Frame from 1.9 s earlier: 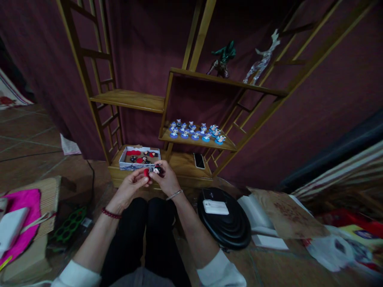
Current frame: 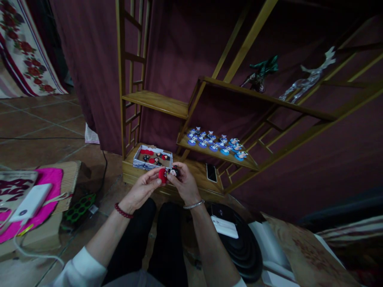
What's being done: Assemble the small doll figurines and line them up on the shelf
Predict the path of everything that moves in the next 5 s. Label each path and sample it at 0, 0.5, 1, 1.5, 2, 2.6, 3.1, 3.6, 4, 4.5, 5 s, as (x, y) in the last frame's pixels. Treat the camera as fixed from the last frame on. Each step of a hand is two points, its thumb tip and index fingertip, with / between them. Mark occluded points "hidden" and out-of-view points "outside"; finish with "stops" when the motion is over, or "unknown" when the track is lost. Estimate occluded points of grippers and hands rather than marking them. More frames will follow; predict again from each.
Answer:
small black-haired doll figurine: (173, 172) (172, 172) (167, 170) stops
right hand: (168, 176)/(172, 167) (168, 176)/(170, 165) (165, 176)/(162, 166) (164, 175)/(157, 169) (163, 175)/(158, 167) (166, 174)/(162, 165) (166, 174)/(161, 166) (166, 175)/(160, 166) (164, 175)/(163, 160) (163, 175)/(162, 162) (161, 176)/(160, 164)

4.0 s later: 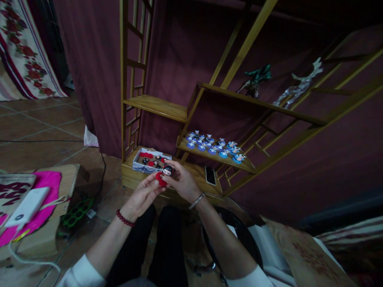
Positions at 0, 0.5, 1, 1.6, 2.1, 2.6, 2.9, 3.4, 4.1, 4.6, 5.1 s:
small black-haired doll figurine: (167, 171) (167, 172) (166, 172) (165, 173) (166, 168) (166, 167) (168, 167) (168, 168) (167, 166) (159, 151) (154, 141)
round red figurine base: (161, 179) (161, 180) (160, 180) (160, 181) (160, 176) (161, 173) (162, 173) (162, 175) (162, 173) (156, 158) (151, 148)
left hand: (160, 182)/(163, 173) (160, 182)/(164, 174) (160, 182)/(163, 176) (160, 184)/(162, 175) (160, 180)/(162, 169) (160, 176)/(162, 166) (162, 176)/(163, 166) (162, 178)/(163, 169) (161, 177)/(162, 166) (155, 161)/(156, 151) (150, 150)/(151, 142)
right hand: (164, 178)/(164, 162) (163, 177)/(162, 165) (162, 178)/(161, 167) (163, 179)/(160, 166) (164, 175)/(162, 159) (164, 172)/(164, 159) (165, 172)/(164, 161) (164, 174)/(163, 165) (165, 173)/(163, 162) (158, 164)/(160, 151) (151, 154)/(153, 143)

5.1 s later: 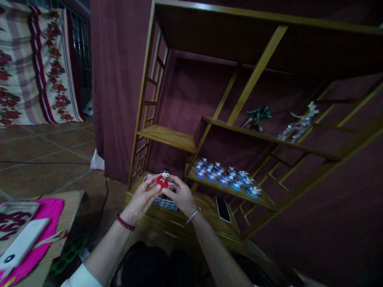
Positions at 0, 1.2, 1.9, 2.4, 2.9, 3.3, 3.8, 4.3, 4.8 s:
small black-haired doll figurine: (165, 175) (168, 182) (168, 177) (166, 180) (163, 182) (159, 179) (160, 179) (162, 184) (160, 183)
round red figurine base: (162, 183) (164, 189) (166, 185) (165, 187) (162, 189) (158, 186) (157, 188) (157, 193) (155, 192)
left hand: (162, 186)/(162, 175) (165, 192)/(164, 182) (166, 189)/(166, 179) (165, 191)/(164, 181) (162, 193)/(160, 183) (158, 189)/(158, 180) (158, 190)/(158, 181) (157, 196)/(158, 186) (156, 196)/(156, 185)
right hand: (162, 190)/(164, 177) (165, 190)/(165, 187) (166, 191)/(167, 181) (164, 193)/(164, 184) (160, 196)/(162, 182) (156, 192)/(159, 179) (158, 186)/(159, 177) (157, 191)/(156, 180) (156, 190)/(154, 182)

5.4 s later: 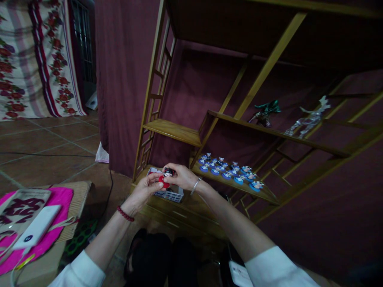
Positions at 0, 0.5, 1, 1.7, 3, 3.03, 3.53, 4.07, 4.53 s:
small black-haired doll figurine: (168, 174) (167, 171) (163, 168) (161, 158) (160, 141) (160, 141) (158, 134) (160, 127) (160, 123)
round red figurine base: (163, 182) (163, 179) (162, 175) (159, 165) (158, 146) (158, 146) (157, 139) (158, 132) (159, 128)
left hand: (165, 184)/(165, 176) (165, 183)/(164, 174) (163, 177)/(162, 169) (160, 167)/(159, 160) (158, 149)/(156, 144) (158, 148)/(156, 144) (158, 142)/(155, 137) (159, 134)/(156, 131) (159, 130)/(155, 127)
right hand: (164, 180)/(162, 173) (164, 179)/(161, 168) (165, 180)/(164, 168) (158, 172)/(159, 163) (156, 151)/(159, 145) (156, 151)/(158, 145) (156, 144)/(157, 139) (156, 137)/(157, 132) (156, 133)/(158, 128)

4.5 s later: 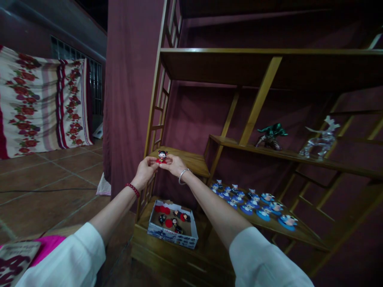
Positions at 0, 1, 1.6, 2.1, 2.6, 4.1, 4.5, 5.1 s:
small black-haired doll figurine: (162, 155) (165, 149) stops
round red figurine base: (161, 161) (164, 155) (165, 152) stops
left hand: (161, 163)/(157, 160) (158, 159)/(163, 154) (162, 158)/(166, 152) (163, 159)/(166, 151) unknown

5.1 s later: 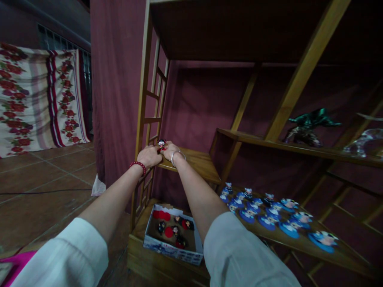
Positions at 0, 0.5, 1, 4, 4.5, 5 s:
left hand: (160, 155)/(161, 150) (160, 154)/(160, 152) (160, 154)/(160, 152) (159, 161)/(160, 161) (159, 187)/(158, 166) (169, 220)/(170, 204)

